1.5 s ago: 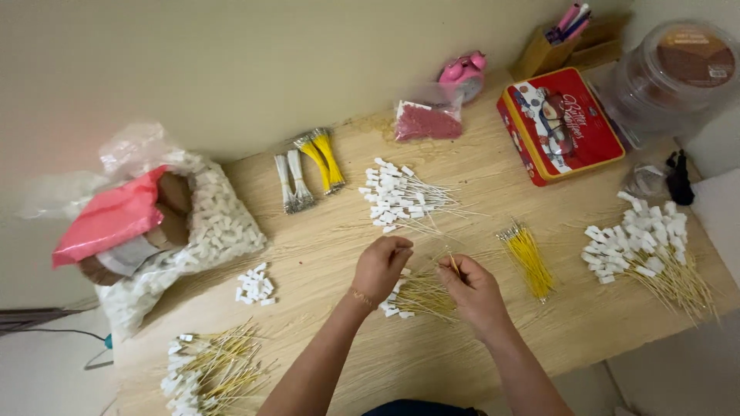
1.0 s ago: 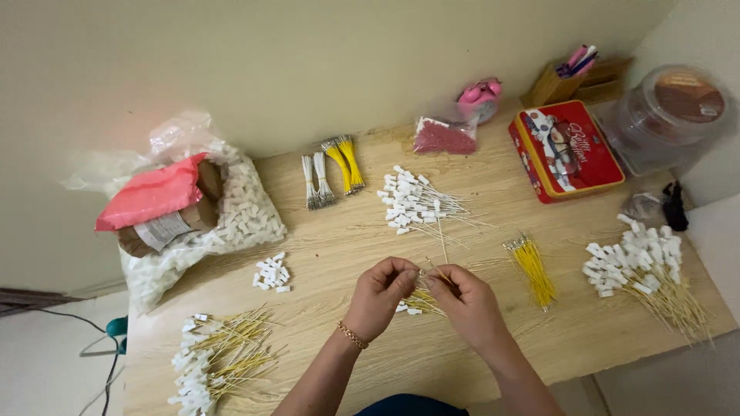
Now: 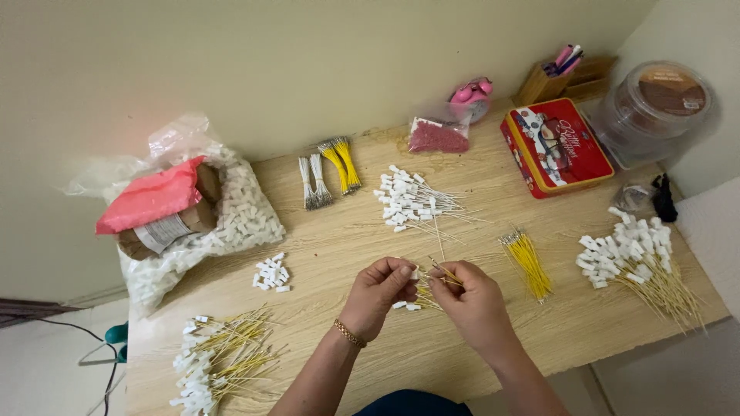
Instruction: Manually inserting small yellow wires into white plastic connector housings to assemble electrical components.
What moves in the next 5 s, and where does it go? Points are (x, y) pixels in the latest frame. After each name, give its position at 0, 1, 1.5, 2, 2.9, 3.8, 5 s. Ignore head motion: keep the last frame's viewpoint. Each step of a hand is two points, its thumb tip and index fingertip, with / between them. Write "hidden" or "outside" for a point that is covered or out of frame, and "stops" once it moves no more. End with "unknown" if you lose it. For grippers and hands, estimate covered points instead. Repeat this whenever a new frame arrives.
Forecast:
few yellow wires: (447, 276) (430, 273) (418, 266) (443, 249) (433, 269) (439, 267) (439, 267)
white wire with connector: hidden hidden hidden (387, 227) (412, 270) stops
left hand: (407, 271)/(412, 271) (409, 267)/(411, 270) (399, 249)/(395, 245) (390, 233)/(385, 227) (407, 271)/(410, 270) (403, 269)/(407, 258) (401, 267)/(406, 255)
right hand: (433, 287)/(430, 276) (427, 283)/(430, 276) (421, 272)/(422, 277) (437, 253)/(434, 251) (420, 276)/(419, 268) (434, 274)/(430, 269) (434, 275)/(435, 275)

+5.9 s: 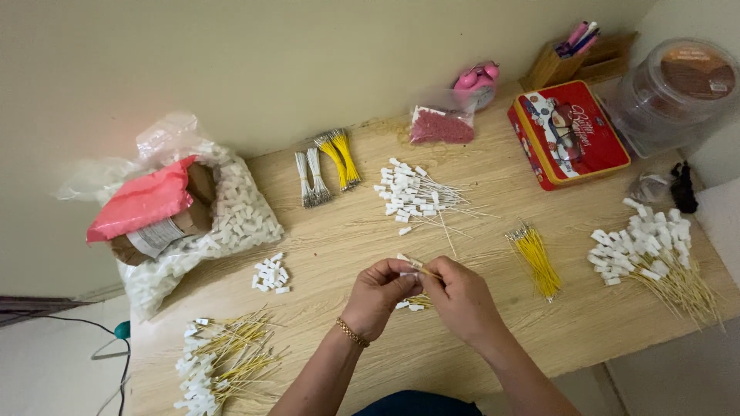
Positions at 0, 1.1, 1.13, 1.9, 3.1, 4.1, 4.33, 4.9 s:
few yellow wires: (427, 272) (479, 245) (480, 244) (457, 237) (445, 274) (463, 255) (458, 252) (426, 251)
white wire with connector: hidden (444, 191) (446, 190) (410, 223) (421, 270) hidden hidden hidden
white wire with connector: hidden hidden hidden hidden hidden hidden (429, 210) (405, 249)
left hand: (410, 280)/(411, 271) (437, 199)/(446, 192) (436, 199)/(446, 192) (411, 232)/(411, 221) (416, 272)/(420, 264) (429, 216)/(425, 207) (425, 212)/(428, 208) (397, 250)/(404, 239)
right hand: (424, 280)/(427, 284) (475, 242)/(470, 243) (475, 244)/(470, 243) (451, 242)/(448, 231) (442, 282)/(439, 276) (459, 260)/(459, 256) (453, 257)/(453, 253) (431, 259)/(428, 250)

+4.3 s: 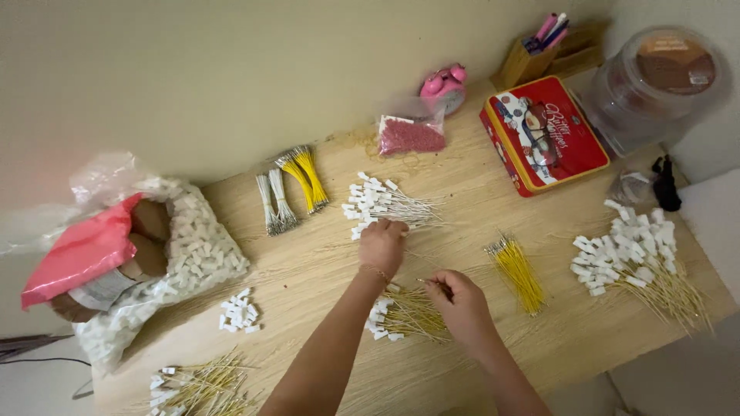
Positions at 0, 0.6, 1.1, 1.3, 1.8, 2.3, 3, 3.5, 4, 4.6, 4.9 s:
bunch of yellow and white wires with connectors: (407, 313) (407, 313) (407, 313) (407, 313) (407, 313) (407, 313) (394, 307) (395, 298) (393, 252) (207, 371) (221, 380)
large pile of yellow and white wires with connectors: (197, 389) (197, 389) (197, 389) (197, 389) (197, 389) (197, 389) (197, 389) (197, 389) (213, 378) (235, 393) (239, 375)
few yellow wires: (432, 283) (389, 300) (390, 332) (390, 333) (389, 335) (386, 330) hidden hidden hidden hidden hidden
white wire with connector: (404, 232) (370, 293) (372, 322) (371, 324) (375, 331) (375, 327) hidden hidden hidden hidden hidden
left hand: (399, 234)/(403, 230) (360, 296)/(369, 282) (360, 324)/(372, 314) (358, 322)/(372, 314) (365, 326)/(378, 318) (367, 321)/(377, 315) (363, 303)/(364, 299) (359, 325)/(345, 291) outside outside outside
right hand: (427, 290)/(428, 284) (395, 309)/(391, 299) (391, 340)/(393, 333) (396, 344)/(394, 335) (390, 342)/(390, 338) (391, 340)/(387, 335) (390, 345)/(401, 291) (395, 325)/(406, 329) (372, 308)/(379, 315) outside outside

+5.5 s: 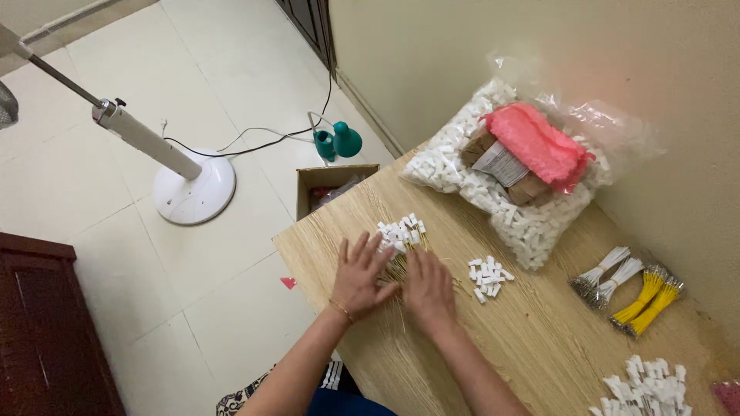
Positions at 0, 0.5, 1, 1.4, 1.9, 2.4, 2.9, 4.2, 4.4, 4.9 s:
pile of white wires with connectors: (647, 391) (647, 391) (647, 391) (647, 391) (647, 391) (657, 394) (575, 376) outside stops
large pile of yellow and white wires with connectors: (399, 260) (397, 257) (381, 237) stops
left hand: (402, 280)/(396, 242) (396, 276)/(392, 245) (424, 322)/(434, 290) (481, 382)/(508, 361) outside outside outside outside outside outside
right hand: (409, 279)/(408, 249) (417, 302)/(414, 274) outside/(584, 414) outside outside outside outside outside outside outside

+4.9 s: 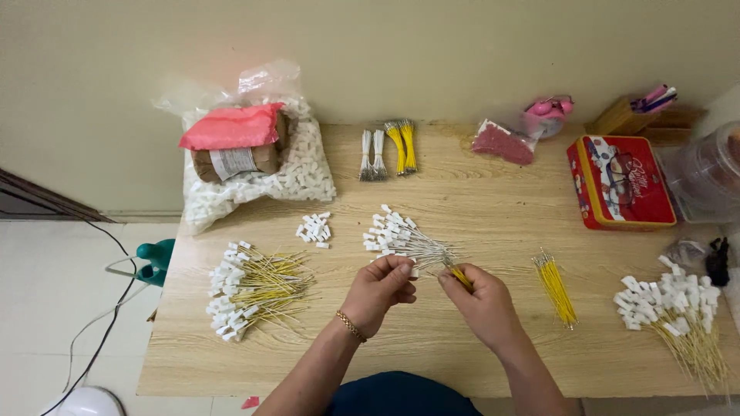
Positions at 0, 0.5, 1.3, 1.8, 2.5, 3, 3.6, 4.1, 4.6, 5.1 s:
small bunch of yellow wires: (458, 274) (447, 276) (439, 285) (468, 282) (446, 283) (443, 285) (446, 282) (442, 282) (446, 276) (425, 291)
white wire with connector: (414, 273) (421, 281) hidden hidden (387, 321) stops
white wire with connector: hidden hidden hidden hidden hidden (390, 276) (408, 269) (416, 284) (415, 279) (412, 295)
left hand: (408, 269)/(411, 266) (412, 279)/(415, 276) (398, 311)/(395, 308) (403, 299)/(393, 286) (393, 289)/(385, 282) (391, 284)/(387, 279) (401, 274)/(401, 267) (407, 284)/(412, 279) (403, 273)/(413, 271) (402, 289)/(403, 291)
right hand: (442, 281)/(438, 281) (436, 284)/(431, 284) (432, 293)/(431, 300) (455, 288)/(457, 287) (434, 291)/(432, 293) (432, 292)/(429, 293) (433, 286)/(438, 283) (438, 294)/(441, 287) (436, 288)/(438, 290) (424, 296)/(425, 299)

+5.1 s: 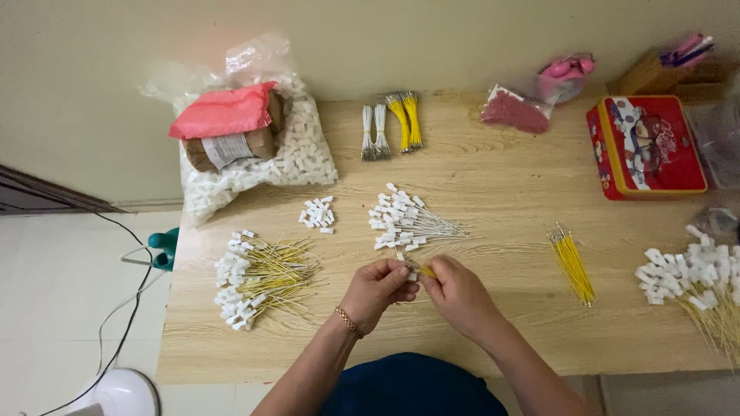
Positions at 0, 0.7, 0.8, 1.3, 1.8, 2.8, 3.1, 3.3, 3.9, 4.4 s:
small bunch of yellow wires: (428, 272) (451, 256) (451, 255) (437, 255) (449, 257) (443, 263) (440, 260) (439, 259) (430, 247) (431, 245)
white wire with connector: (413, 276) (400, 294) (399, 297) (390, 310) stops
white wire with connector: hidden hidden (377, 243) (404, 253) (415, 261) (407, 265) (415, 267) (415, 267) (411, 254) hidden
left hand: (404, 270)/(405, 272) (406, 263)/(385, 257) (395, 258)/(385, 256) (401, 264)/(404, 248) (414, 267)/(418, 267) (396, 255)/(408, 261) (409, 259)/(415, 263) (409, 258)/(415, 263) (404, 243)/(408, 247) (401, 262)/(401, 267)
right hand: (426, 277)/(428, 280) (440, 263)/(439, 264) (439, 261)/(439, 263) (421, 270)/(418, 260) (432, 265)/(431, 264) (432, 271)/(432, 265) (431, 267)/(441, 276) (432, 267)/(440, 275) (421, 254)/(423, 259) (424, 252)/(424, 265)

